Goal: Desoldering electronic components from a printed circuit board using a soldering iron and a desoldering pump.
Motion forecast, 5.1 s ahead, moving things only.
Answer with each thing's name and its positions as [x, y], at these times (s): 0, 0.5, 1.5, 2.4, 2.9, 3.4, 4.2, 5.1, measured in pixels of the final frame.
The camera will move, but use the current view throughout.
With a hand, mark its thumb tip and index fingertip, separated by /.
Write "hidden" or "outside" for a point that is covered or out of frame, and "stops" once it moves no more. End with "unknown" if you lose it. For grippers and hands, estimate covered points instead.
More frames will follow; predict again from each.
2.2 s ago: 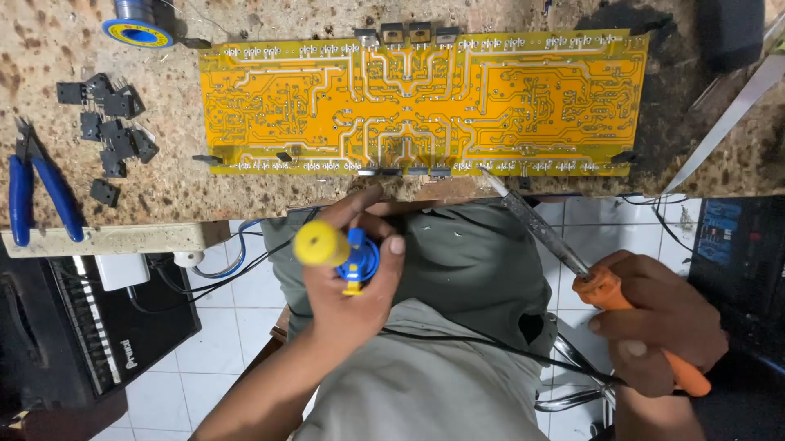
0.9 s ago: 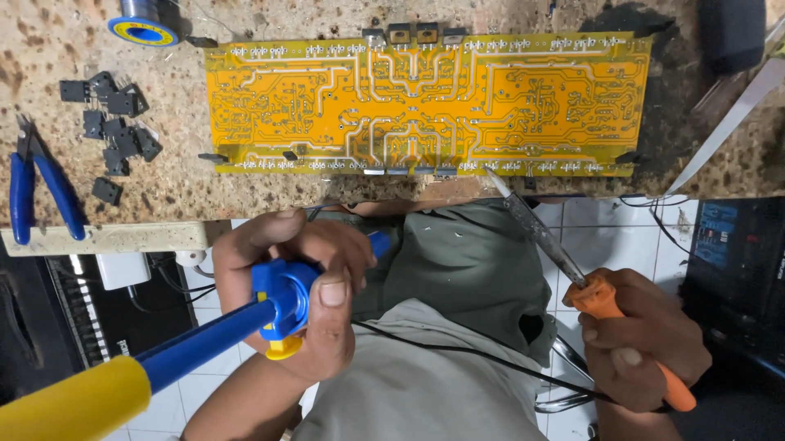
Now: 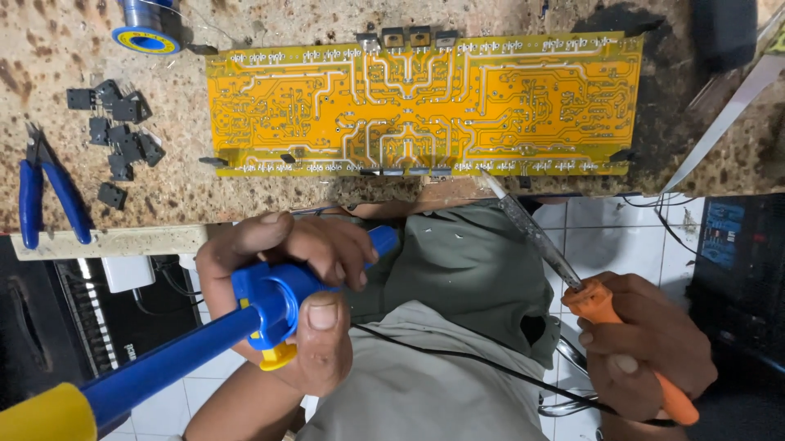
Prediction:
blue and yellow desoldering pump: [276, 306] [141, 313] [395, 113] [415, 350] [420, 380] [430, 345] [407, 287] [373, 283]
orange-handled soldering iron: [589, 299] [594, 301] [599, 295] [750, 321] [493, 397] [548, 348] [570, 315] [590, 328]
left hand: [320, 303]/[268, 236] outside/[56, 284] [392, 201]/[388, 8] [400, 381]/[435, 311] [424, 380]/[429, 371] [427, 367]/[437, 336] [414, 301]/[416, 283] [411, 285]/[399, 256]
right hand: [621, 356]/[588, 342] [621, 362]/[597, 355] [639, 349]/[602, 340] [756, 399]/[694, 337] outside [569, 406]/[539, 387] [600, 367]/[560, 356] [591, 382]/[596, 388]

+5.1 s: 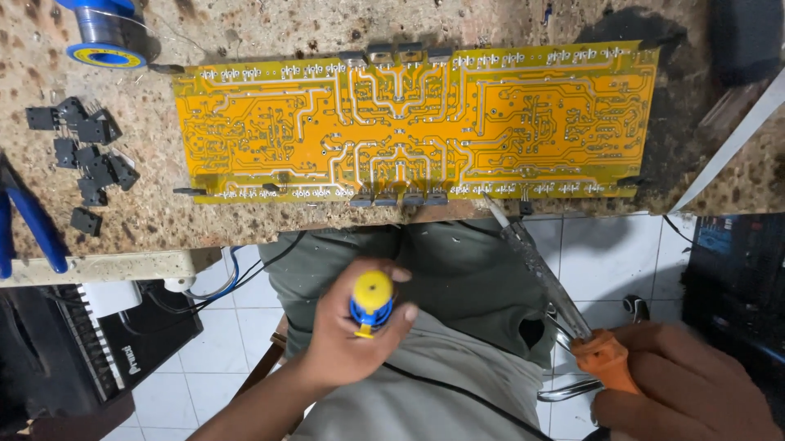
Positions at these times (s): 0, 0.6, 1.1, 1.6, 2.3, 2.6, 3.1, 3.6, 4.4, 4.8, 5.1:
blue and yellow desoldering pump: [370, 306] outside [324, 109] [373, 269] [269, 249] hidden [420, 121] [517, 180] [431, 394] [390, 395] [432, 367]
orange-handled soldering iron: [599, 352] [609, 341] [600, 340] [572, 355] [580, 339] [588, 356] [591, 352] [588, 357] [607, 399] [459, 424] [553, 368]
right hand: [601, 413]/[604, 413] [636, 393]/[623, 423] [630, 404]/[605, 403] outside/[564, 419] [564, 400]/[573, 402] [582, 423]/[587, 419] [583, 415]/[593, 418] [581, 425]/[584, 409] outside outside [574, 440]/[540, 400]

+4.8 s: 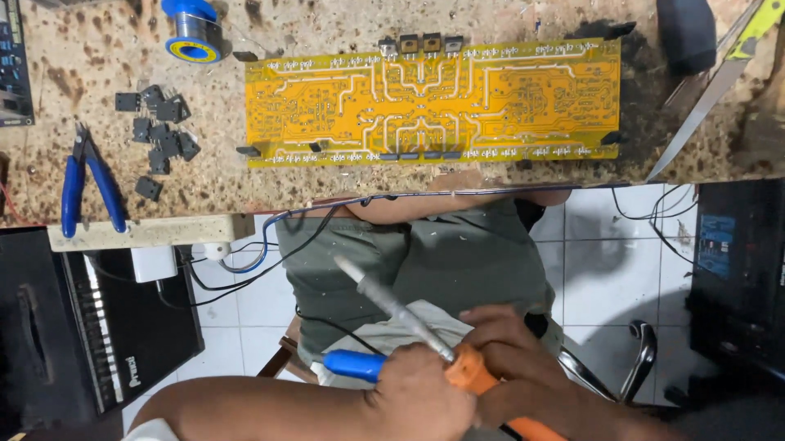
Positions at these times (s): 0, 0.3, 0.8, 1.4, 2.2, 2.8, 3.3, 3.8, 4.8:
blue and yellow desoldering pump: [399, 374] [439, 346] [384, 277] [364, 241] [398, 19] [460, 21] [481, 32] [446, 335] [404, 348]
orange-handled soldering iron: [466, 367] [552, 324] [566, 306] [568, 307] [575, 302] [572, 298] [573, 295] [734, 332] [493, 333]
left hand: [468, 386]/[461, 376] [431, 366]/[449, 333] [418, 256]/[401, 250] [400, 210]/[387, 184] outside/[423, 37] outside [460, 49]/[471, 5] [450, 358]/[446, 329] [475, 374]/[464, 371]
right hand: [490, 389]/[482, 403] [572, 384]/[541, 355] [582, 356]/[558, 332] [594, 360]/[561, 346] [592, 353]/[568, 344] [605, 339]/[569, 340] [606, 348]/[567, 338] [710, 382]/[682, 354] [493, 379]/[490, 360]

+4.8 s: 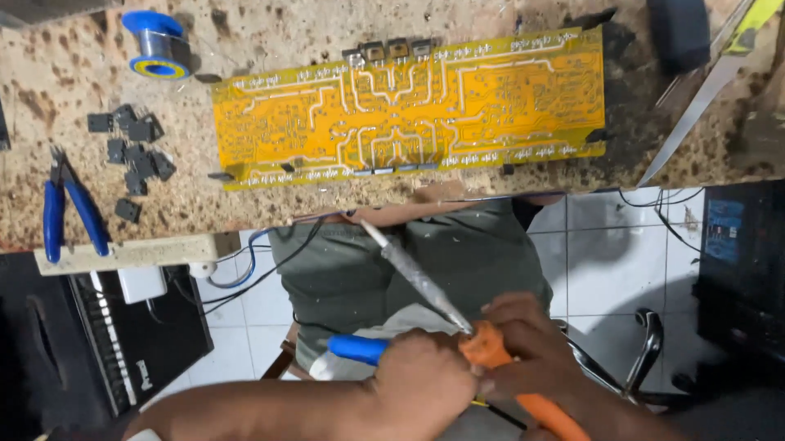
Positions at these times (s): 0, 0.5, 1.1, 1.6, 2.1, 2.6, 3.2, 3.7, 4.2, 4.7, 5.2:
blue and yellow desoldering pump: [399, 358] [384, 262] [338, 275] [307, 283] [314, 275] [317, 267] [336, 287] [151, 134] [381, 4] [437, 2] [450, 43]
orange-handled soldering iron: [483, 344] [572, 346] [588, 407] [588, 418] [582, 400] [574, 372] [565, 324] [540, 324] [556, 317] [560, 314] [552, 315]
left hand: [472, 381]/[461, 379] [384, 278]/[388, 250] [396, 261]/[390, 237] [367, 258]/[360, 243] [395, 251]/[382, 242] [397, 251]/[380, 248] [369, 300]/[366, 279] [131, 246]/[198, 174] outside/[413, 14] outside/[458, 21] [451, 76]/[458, 4]
right hand: [485, 391]/[481, 373] [563, 383]/[554, 357] [605, 404]/[594, 382] [535, 396]/[548, 395] [573, 378]/[594, 394] [563, 373]/[556, 370] [592, 369]/[568, 367] [555, 370]/[521, 359] [586, 363]/[555, 356] [592, 356]/[559, 354] [580, 358]/[546, 352]

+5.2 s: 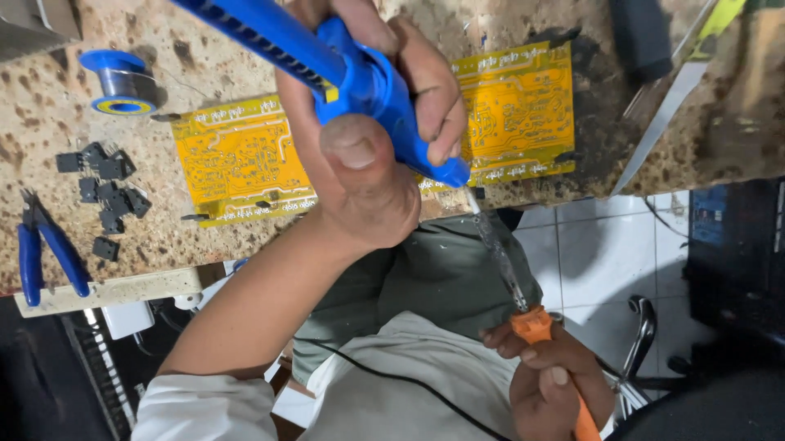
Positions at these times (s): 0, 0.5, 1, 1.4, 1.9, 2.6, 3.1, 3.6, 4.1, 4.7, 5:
blue and yellow desoldering pump: [365, 96] [328, 296] [412, 404] [388, 419] [410, 405] [373, 319] [399, 290] [405, 290] [326, 335] [240, 119] [291, 101]
orange-handled soldering iron: [530, 322] [697, 354] [501, 415] outside [444, 388] [547, 317] [546, 322] [552, 325] [553, 330] [550, 331] [546, 330]
left hand: [355, 141]/[381, 47] [366, 363]/[341, 306] [412, 433]/[409, 387] [395, 422]/[411, 400] [437, 415]/[449, 385] [403, 295]/[397, 275] [415, 263]/[421, 237] [417, 263]/[423, 237] [377, 295]/[361, 299] [141, 168]/[220, 46] [209, 147]/[315, 62]
right hand: [558, 365]/[526, 360] [655, 351]/[622, 359] outside outside outside/[442, 404] [555, 327]/[545, 304] [551, 359]/[535, 333] [570, 370]/[538, 345] [567, 372]/[540, 379] [562, 377]/[541, 385] [568, 374]/[538, 384]

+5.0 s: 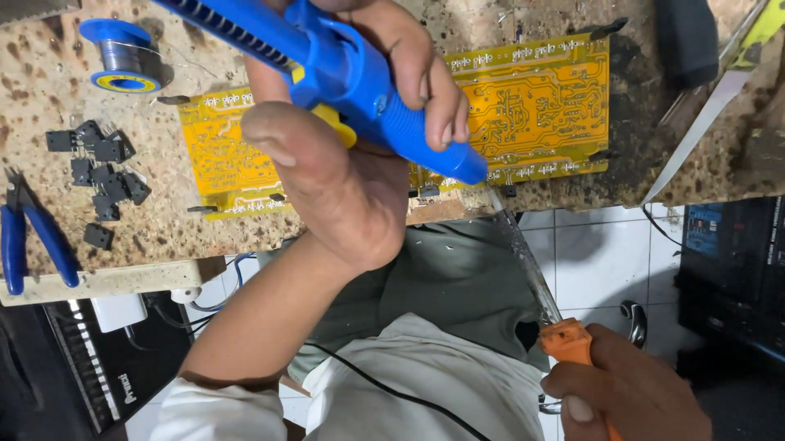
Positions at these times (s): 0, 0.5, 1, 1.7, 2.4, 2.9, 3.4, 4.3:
blue and yellow desoldering pump: [353, 80] [403, 82] [444, 138] [424, 394] [422, 391] [172, 391] [191, 376] outside
orange-handled soldering iron: [564, 338] [559, 339] [552, 339] [702, 367] [600, 397] [594, 382] [497, 425] [521, 375]
left hand: [261, 127]/[376, 36] [334, 177]/[409, 10] [448, 188]/[452, 81] [404, 424]/[412, 376] [528, 415]/[520, 413] [165, 341]/[169, 374] [159, 321]/[170, 373] outside
right hand: [586, 384]/[555, 394] [580, 378]/[550, 393] [561, 380]/[536, 376] outside/[669, 384] outside/[567, 410] [558, 426]/[555, 387] outside [514, 439]/[487, 392]

